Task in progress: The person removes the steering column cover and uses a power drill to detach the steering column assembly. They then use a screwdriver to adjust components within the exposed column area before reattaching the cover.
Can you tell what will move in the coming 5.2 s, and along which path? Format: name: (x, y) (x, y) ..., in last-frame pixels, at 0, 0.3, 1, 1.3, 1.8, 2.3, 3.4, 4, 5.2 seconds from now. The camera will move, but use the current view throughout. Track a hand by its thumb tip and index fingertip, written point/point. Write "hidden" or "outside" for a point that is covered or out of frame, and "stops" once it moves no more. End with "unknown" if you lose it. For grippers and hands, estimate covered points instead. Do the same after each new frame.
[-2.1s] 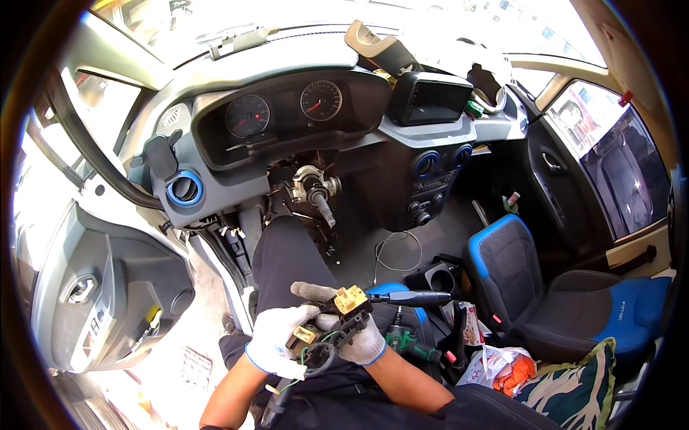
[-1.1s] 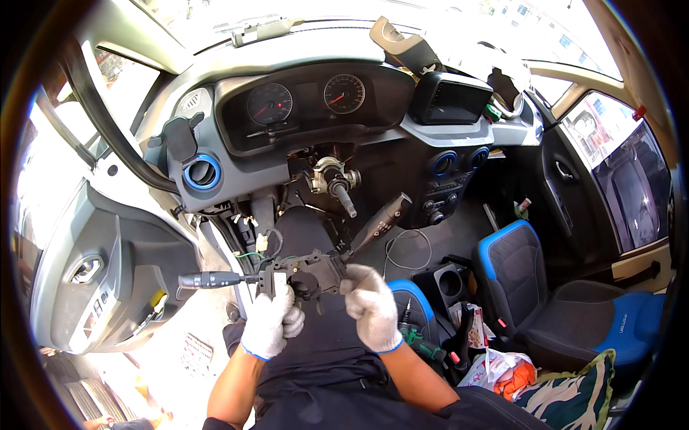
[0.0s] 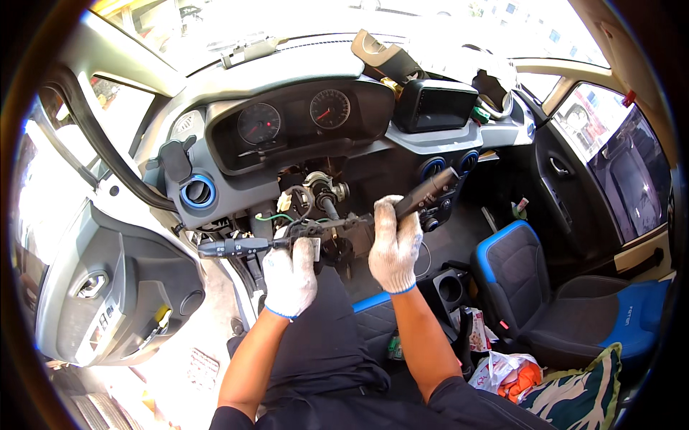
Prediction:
black combination switch with two stalks: (326, 231) (329, 216) (325, 204) (323, 193) (321, 192) (319, 192) (321, 189) (324, 195) (325, 203)
left hand: (303, 252)/(307, 239) (301, 217)/(298, 217) (294, 206)/(294, 207) (301, 195)/(297, 195) (300, 189)/(298, 197) (300, 191)/(298, 195) (309, 195)/(308, 196) (315, 205)/(302, 190) (321, 215)/(299, 194)
right hand: (382, 207)/(377, 206) (371, 187)/(370, 191) (363, 177)/(364, 184) (365, 167)/(367, 171) (360, 161)/(362, 167) (357, 163)/(359, 165) (356, 168)/(342, 180) (348, 185)/(346, 187) (358, 182)/(345, 184)

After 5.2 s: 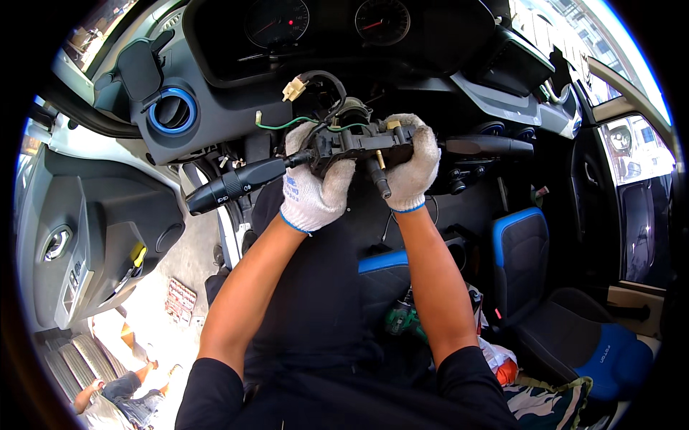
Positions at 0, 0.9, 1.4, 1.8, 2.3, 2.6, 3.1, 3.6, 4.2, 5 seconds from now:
black combination switch with two stalks: (358, 144) (359, 136) (364, 133) (365, 136) (368, 138) (367, 137) (363, 132) (359, 125) (364, 124) (369, 138)
left hand: (351, 162)/(321, 125) (350, 134)/(342, 121) (332, 120)/(324, 114) (333, 117)/(320, 112) (331, 127)/(324, 113) (337, 133)/(323, 114) (344, 128)/(328, 109) (347, 127)/(331, 110) (353, 126)/(328, 98) (343, 195)/(323, 147)
right hand: (414, 127)/(387, 123) (388, 123)/(404, 104) (401, 96)/(378, 115) (403, 96)/(383, 113) (393, 118)/(393, 107) (411, 112)/(389, 115) (391, 103)/(391, 110) (374, 104)/(395, 90) (408, 97)/(393, 95) (379, 165)/(380, 128)

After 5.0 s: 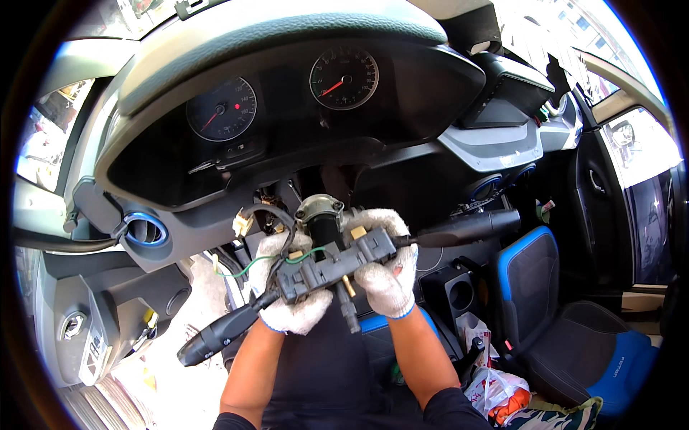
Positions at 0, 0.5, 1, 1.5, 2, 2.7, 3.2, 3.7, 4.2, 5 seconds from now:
green cordless drill: (398, 374) (398, 374) (398, 374) (398, 374) (398, 374) (398, 374) (398, 374) (398, 374) (404, 367) outside
left hand: (324, 295)/(299, 244) (328, 306)/(306, 261) (317, 269)/(312, 252) (287, 297)/(320, 299) (343, 335)/(368, 340) (363, 339)/(392, 339) (348, 347)/(358, 335) (280, 353)/(301, 354) (271, 350)/(283, 345) (250, 353)/(269, 348)
right hand: (354, 274)/(355, 221) (343, 305)/(357, 242) (343, 263)/(357, 220) (404, 273)/(393, 266) (339, 388)/(346, 377) (377, 370)/(384, 362) (390, 301)/(391, 298) (355, 236)/(360, 233) (404, 375)/(417, 359) outside/(339, 424)

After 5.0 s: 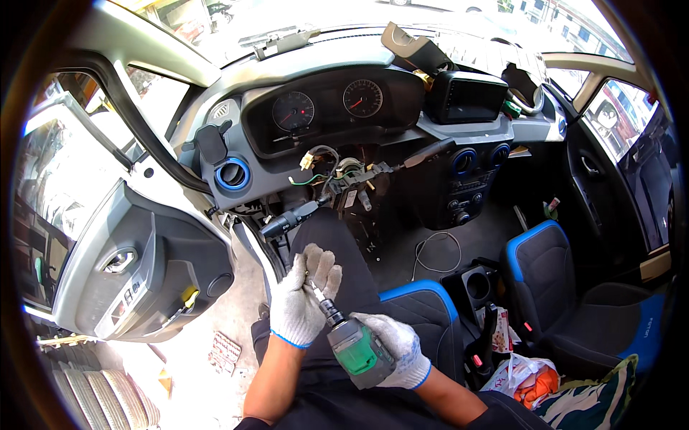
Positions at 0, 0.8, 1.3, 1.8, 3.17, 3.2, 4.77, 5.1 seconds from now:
green cordless drill: (358, 349) (396, 330) (408, 336) (450, 328) (408, 279) (404, 277) (377, 239) (370, 242)
left hand: (293, 257)/(309, 248) (299, 274)/(317, 261) (312, 271)/(353, 248) (351, 230)/(380, 169) (344, 209)/(350, 157) (344, 209)/(349, 158) (351, 210)/(350, 163) (353, 214)/(351, 159)
right hand: (350, 368)/(355, 316) (372, 357)/(363, 332) (371, 355)/(367, 330) (406, 349)/(412, 314) (385, 294)/(395, 278) (384, 289)/(393, 277) (368, 260)/(378, 242) (366, 261)/(379, 244)

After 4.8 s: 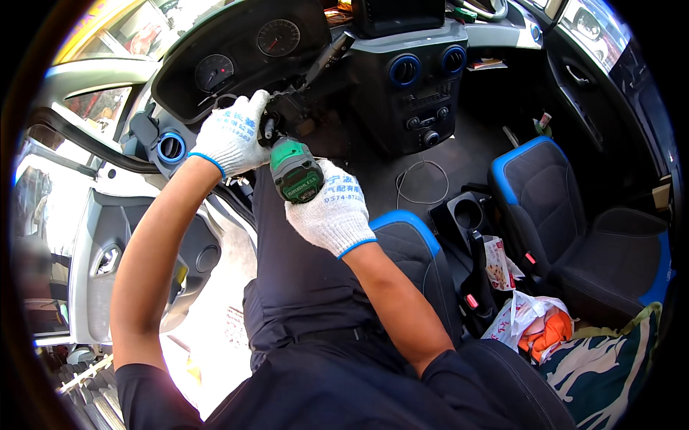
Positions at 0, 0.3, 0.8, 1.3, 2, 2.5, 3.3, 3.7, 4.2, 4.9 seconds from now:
green cordless drill: (295, 170) (290, 175) (286, 175) (268, 174) (283, 179) (281, 180) (297, 173) (298, 172) (295, 173) (284, 174)
left hand: (272, 147)/(260, 101) (274, 151)/(261, 98) (269, 149)/(258, 99) (258, 135)/(257, 104) (268, 151)/(259, 104) (263, 149)/(260, 102) (275, 148)/(265, 101) (272, 152)/(264, 104) (274, 151)/(262, 102) (268, 150)/(261, 102)
right hand: (293, 195)/(305, 174) (293, 197)/(307, 176) (290, 197)/(305, 173) (280, 201)/(306, 152) (291, 203)/(299, 166) (293, 206)/(301, 172) (297, 195)/(300, 163) stops

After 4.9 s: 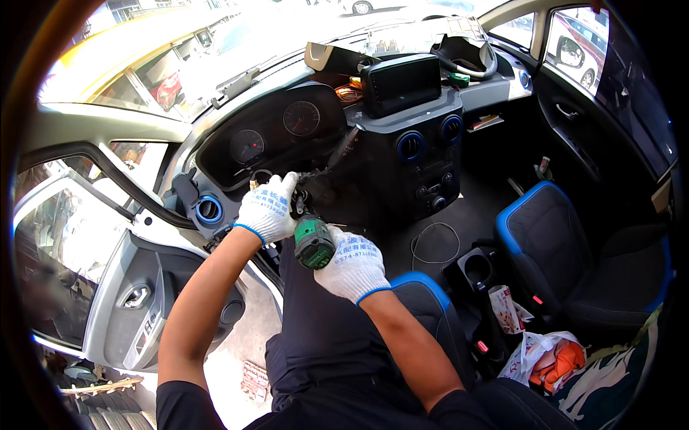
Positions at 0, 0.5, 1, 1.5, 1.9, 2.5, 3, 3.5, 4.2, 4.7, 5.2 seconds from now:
green cordless drill: (313, 242) (313, 243) (313, 245) (313, 238) (313, 236) (319, 237) (394, 253) (387, 256) (327, 312) (333, 318) (341, 325)
left hand: (299, 221)/(292, 179) (301, 221)/(291, 178) (296, 217)/(287, 180) (302, 216)/(285, 179) (301, 216)/(285, 178) (299, 218)/(286, 178) (294, 221)/(291, 159) (345, 260)/(349, 262) (311, 306)/(328, 297) (300, 308)/(316, 298) (299, 309)/(319, 302)

